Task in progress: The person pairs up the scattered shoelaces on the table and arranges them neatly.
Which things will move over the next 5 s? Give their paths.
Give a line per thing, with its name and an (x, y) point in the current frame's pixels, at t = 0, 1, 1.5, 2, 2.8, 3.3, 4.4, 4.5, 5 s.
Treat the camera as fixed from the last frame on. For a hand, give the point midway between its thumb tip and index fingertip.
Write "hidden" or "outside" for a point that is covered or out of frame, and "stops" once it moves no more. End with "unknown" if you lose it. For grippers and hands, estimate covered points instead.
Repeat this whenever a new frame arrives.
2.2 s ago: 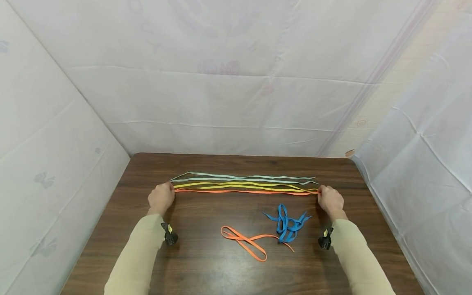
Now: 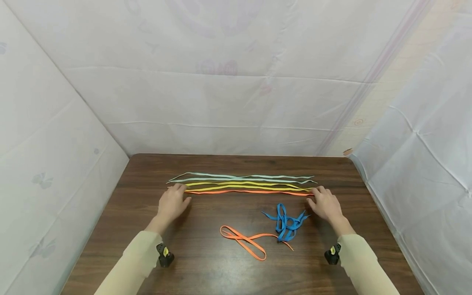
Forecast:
orange shoelace: (246, 240) (246, 240) (246, 240) (246, 240) (242, 233) (237, 225) (235, 208) (235, 207) (238, 203)
left hand: (182, 194) (212, 210) (221, 219) (219, 224) (215, 221) (211, 218) (196, 211) (194, 210) (185, 207)
right hand: (304, 196) (281, 203) (263, 218) (253, 233) (255, 230) (260, 220) (283, 204) (285, 203) (297, 198)

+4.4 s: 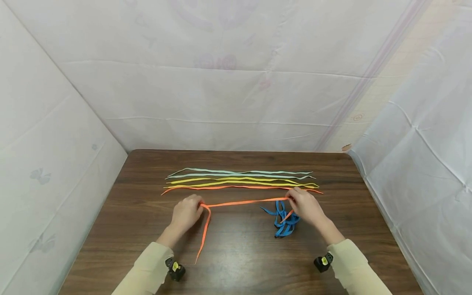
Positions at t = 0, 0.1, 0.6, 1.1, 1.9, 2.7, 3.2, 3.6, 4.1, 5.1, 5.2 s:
orange shoelace: (235, 203) (235, 202) (238, 199) (240, 196) (243, 193) stops
left hand: (195, 207) (193, 206) (185, 203) (176, 200) (170, 193) (163, 189) (161, 189) (160, 190) (158, 191) stops
right hand: (282, 200) (284, 198) (295, 194) (303, 191) (309, 190) (315, 190) stops

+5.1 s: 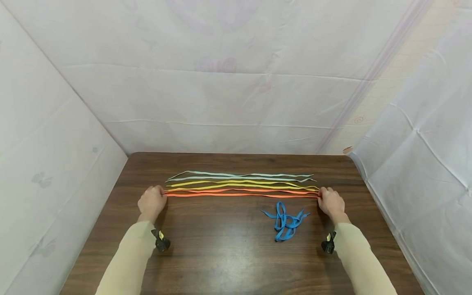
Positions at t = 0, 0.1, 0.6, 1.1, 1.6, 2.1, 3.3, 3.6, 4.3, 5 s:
blue shoelace: (281, 218) (281, 218) (281, 218) (281, 218) (281, 218) (281, 218) (281, 216) (278, 214) (271, 214) (269, 212)
left hand: (156, 196) (156, 196) (159, 194) (175, 193) (196, 198) (213, 206) (233, 213) (238, 215) (251, 215) (260, 215)
right hand: (315, 197) (315, 196) (312, 193) (302, 191) (284, 199) (276, 204) (274, 201) (274, 198) (268, 190) (271, 187)

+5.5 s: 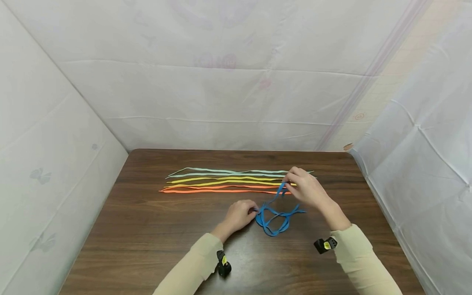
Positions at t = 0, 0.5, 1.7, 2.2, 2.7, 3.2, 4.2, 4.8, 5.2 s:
blue shoelace: (265, 208) (262, 200) (258, 204) (253, 203) (248, 198) (244, 196) stops
left hand: (251, 212) (238, 212) (210, 215) (192, 209) (178, 202) (168, 195) (161, 190) (165, 194) (166, 194)
right hand: (279, 185) (289, 184) (307, 193) (309, 194) (309, 196) (307, 197) (311, 196) stops

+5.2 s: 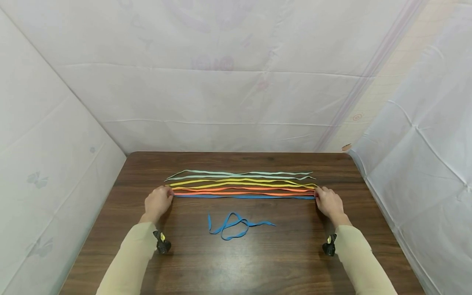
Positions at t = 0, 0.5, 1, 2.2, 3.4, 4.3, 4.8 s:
left hand: (165, 197) (162, 199) (163, 198) (206, 220) (204, 220) (192, 217) (199, 217)
right hand: (312, 198) (312, 198) (308, 194) (268, 210) (260, 220) (272, 213) (265, 213)

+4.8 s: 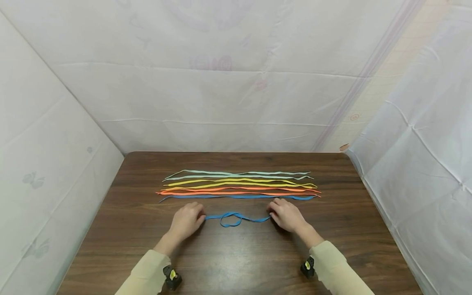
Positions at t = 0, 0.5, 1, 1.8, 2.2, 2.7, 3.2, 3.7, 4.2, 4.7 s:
left hand: (198, 217) (208, 218) (206, 219) (206, 219) (206, 217) (202, 216) (199, 215) (194, 214) stops
right hand: (263, 213) (252, 214) (239, 215) (229, 216) (231, 212) (237, 211) (242, 211) (248, 211) stops

